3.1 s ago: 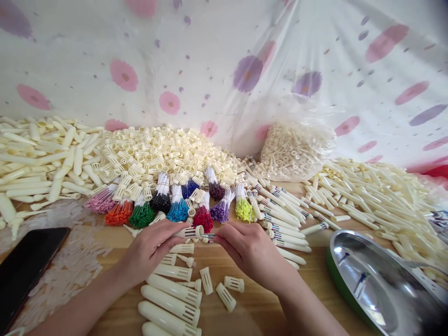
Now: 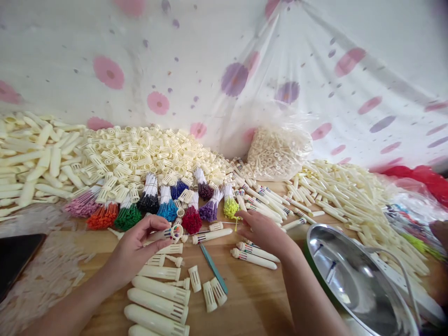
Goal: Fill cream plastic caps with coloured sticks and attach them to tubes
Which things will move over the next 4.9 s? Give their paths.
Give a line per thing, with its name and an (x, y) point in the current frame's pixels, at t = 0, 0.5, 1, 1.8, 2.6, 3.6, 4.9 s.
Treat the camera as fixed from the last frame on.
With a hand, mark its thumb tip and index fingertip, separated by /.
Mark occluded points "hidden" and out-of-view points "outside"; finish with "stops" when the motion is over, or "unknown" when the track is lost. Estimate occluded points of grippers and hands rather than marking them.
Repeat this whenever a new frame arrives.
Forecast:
thin yellow-tipped stick: (237, 224) (228, 223) (202, 255) (190, 248) (193, 247) (184, 242) (185, 234)
left hand: (168, 237)/(163, 232) (172, 243)/(167, 235) (167, 240)/(163, 239) (170, 241)/(164, 239) (170, 241)/(165, 238) (173, 243)/(167, 239) (173, 242)/(172, 235)
right hand: (239, 228)/(234, 217) (232, 226)/(232, 227) (230, 269)/(223, 265) (212, 271)/(201, 268) (210, 273)/(200, 270) (195, 259)/(189, 260) (191, 238)/(185, 242)

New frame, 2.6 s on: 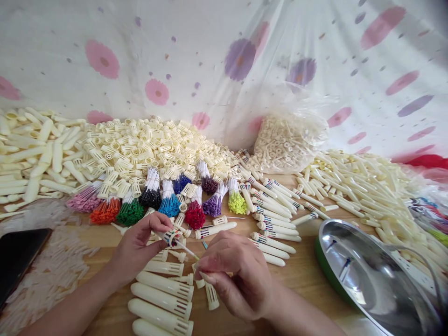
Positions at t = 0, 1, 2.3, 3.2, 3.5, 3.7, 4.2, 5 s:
cream tube with slotted cap and coloured sticks: (164, 235) (165, 236) (169, 235) (176, 234) (175, 238) (175, 239) (173, 236) (166, 244)
thin yellow-tipped stick: (189, 251) (180, 243) (184, 232) (193, 223) (190, 224) (189, 225) (189, 231) hidden
left hand: (170, 238)/(166, 235) (173, 240)/(167, 235) (174, 239)/(172, 232) (175, 236)/(185, 226) (178, 238)/(187, 226) (178, 238)/(186, 227) (177, 241)/(179, 229) (174, 247)/(173, 240)
right hand: (210, 281)/(197, 277) (194, 261)/(187, 262) (192, 236)/(185, 240) (200, 215)/(200, 222) (195, 217)/(199, 229) (192, 220)/(197, 231) (193, 224)/(192, 232) (191, 245)/(184, 249)

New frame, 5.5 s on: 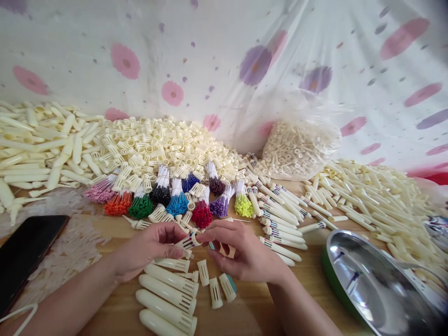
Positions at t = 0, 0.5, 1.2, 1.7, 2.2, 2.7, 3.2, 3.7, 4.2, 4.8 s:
cream tube with slotted cap and coloured sticks: (182, 245) (180, 249) (177, 249) (175, 241) (164, 247) (143, 261) (132, 261) (88, 221) (92, 223) (133, 235)
cream tube with empty slotted cap: (162, 326) (162, 326) (162, 326) (162, 326) (162, 326) (162, 326) (162, 326) (155, 323) (147, 322) (132, 321)
cream tube with empty slotted cap: (166, 311) (166, 311) (166, 311) (166, 311) (166, 311) (166, 311) (166, 311) (149, 297) (160, 283) (175, 283)
cream tube with empty slotted cap: (167, 293) (167, 293) (167, 293) (167, 293) (167, 293) (167, 293) (167, 293) (151, 284) (160, 271) (174, 270)
cream tube with empty slotted cap: (171, 279) (171, 279) (171, 279) (171, 279) (171, 279) (171, 279) (171, 279) (159, 268) (159, 259) (178, 259)
cream tube with empty slotted cap: (169, 263) (169, 263) (169, 263) (169, 263) (169, 263) (169, 263) (169, 263) (158, 256) (156, 246) (163, 251)
left hand: (191, 256)/(187, 242) (194, 246)/(190, 237) (189, 242)/(190, 236) (185, 230)/(188, 226) (176, 233)/(178, 230) (155, 251)/(159, 241) (143, 268)/(131, 257) (109, 218)/(88, 214) (105, 219)/(95, 212) (136, 237)/(137, 231)
right hand: (212, 250)/(196, 246) (201, 242)/(200, 241) (203, 232)/(200, 231) (209, 222)/(210, 219) (192, 232)/(183, 216) (180, 241)/(164, 218) (175, 240)/(178, 242) outside/(135, 288) (151, 298)/(150, 260) (172, 223)/(175, 218)

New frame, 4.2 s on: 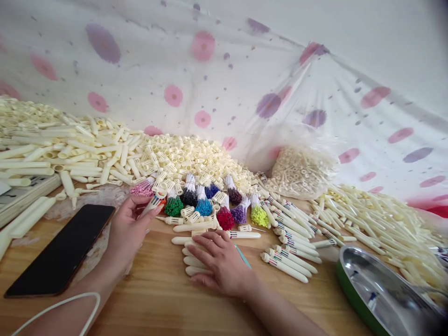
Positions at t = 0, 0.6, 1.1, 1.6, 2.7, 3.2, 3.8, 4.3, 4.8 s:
cream tube with slotted cap and coloured sticks: (150, 207) (176, 224) (177, 223) (179, 227) (181, 228) (181, 229) (181, 226) (184, 226) (186, 228)
cream end plug with stem: hidden hidden (217, 212) hidden hidden hidden (236, 213) (200, 216) (201, 220)
cream tube with empty slotted cap: (197, 293) (199, 274) stops
cream tube with empty slotted cap: (195, 272) (210, 272) stops
cream tube with empty slotted cap: (194, 261) (208, 261) stops
cream tube with empty slotted cap: (191, 252) (209, 250) stops
cream tube with empty slotted cap: (187, 241) (196, 245) (196, 245) (196, 245) (196, 245) (196, 245) (196, 245) (196, 245) hidden
left hand: (161, 205)/(151, 200) (179, 226)/(178, 221) (175, 224)/(176, 222) (177, 227)/(180, 226) (178, 229)/(180, 227) (180, 231)/(182, 229) (179, 229)/(186, 220) (183, 229)/(192, 224) (186, 232)/(192, 226)
right hand: (190, 282)/(186, 249) (199, 222)/(201, 218) (217, 214)/(223, 218) (205, 228)/(216, 233) (213, 210)/(227, 225) (208, 208)/(221, 220) (229, 191)/(236, 204) (209, 226)/(196, 223) (202, 227)/(204, 232)

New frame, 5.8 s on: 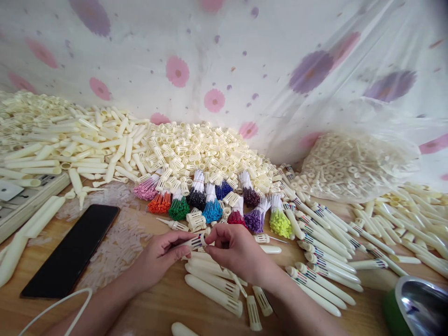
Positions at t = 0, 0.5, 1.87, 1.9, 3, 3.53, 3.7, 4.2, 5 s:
cream end plug with stem: (206, 239) (204, 238) (208, 241) (208, 241) (210, 243) (210, 253) (205, 254) (200, 254) (202, 239)
left hand: (190, 246)/(197, 235) (191, 246)/(196, 237) (193, 247)/(196, 241) (193, 247)/(196, 241) (192, 250)/(195, 241) (190, 259)/(182, 250) (191, 259)/(183, 250) (192, 259)/(184, 251) (188, 250)/(190, 244)
right hand: (206, 248)/(205, 249) (212, 241)/(211, 254) (214, 249)/(210, 252) (214, 250)/(211, 253) (210, 247)/(213, 244) (223, 255)/(227, 246) (215, 260)/(217, 253) (201, 264)/(198, 255) (202, 225)/(209, 244)

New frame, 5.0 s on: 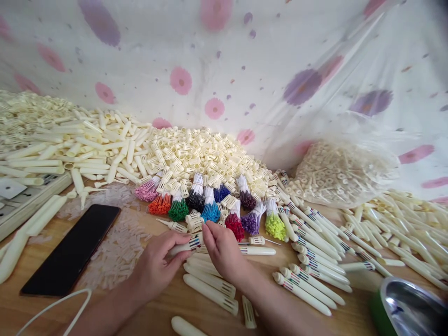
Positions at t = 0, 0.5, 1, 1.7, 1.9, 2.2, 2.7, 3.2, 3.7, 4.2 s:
cream tube with slotted cap and coloured sticks: (186, 245) (199, 231) (202, 229) (202, 237) (205, 234) (205, 237) (199, 240) (205, 246) (210, 241) (210, 243)
cream end plug with stem: (202, 239) (219, 220) (216, 208) (215, 212) (219, 212) (220, 213) (212, 211) (220, 215) (227, 215) (224, 219)
left hand: (188, 250)/(190, 244) (188, 238)/(188, 246) (198, 239)/(194, 255) (199, 247)/(200, 255) (202, 247)/(206, 249) (201, 246)/(204, 255) (198, 241)/(201, 259) (203, 246)/(203, 267) (206, 249)/(207, 257) (206, 256)/(210, 259)
right hand: (202, 226)/(208, 243) (218, 207)/(226, 221) (237, 197)/(225, 211) (207, 223)/(196, 208) (225, 209)/(201, 206) (227, 200)/(206, 210) (210, 218)/(200, 207) (221, 202)/(207, 203) (231, 199)/(212, 203) (224, 205)/(213, 205)

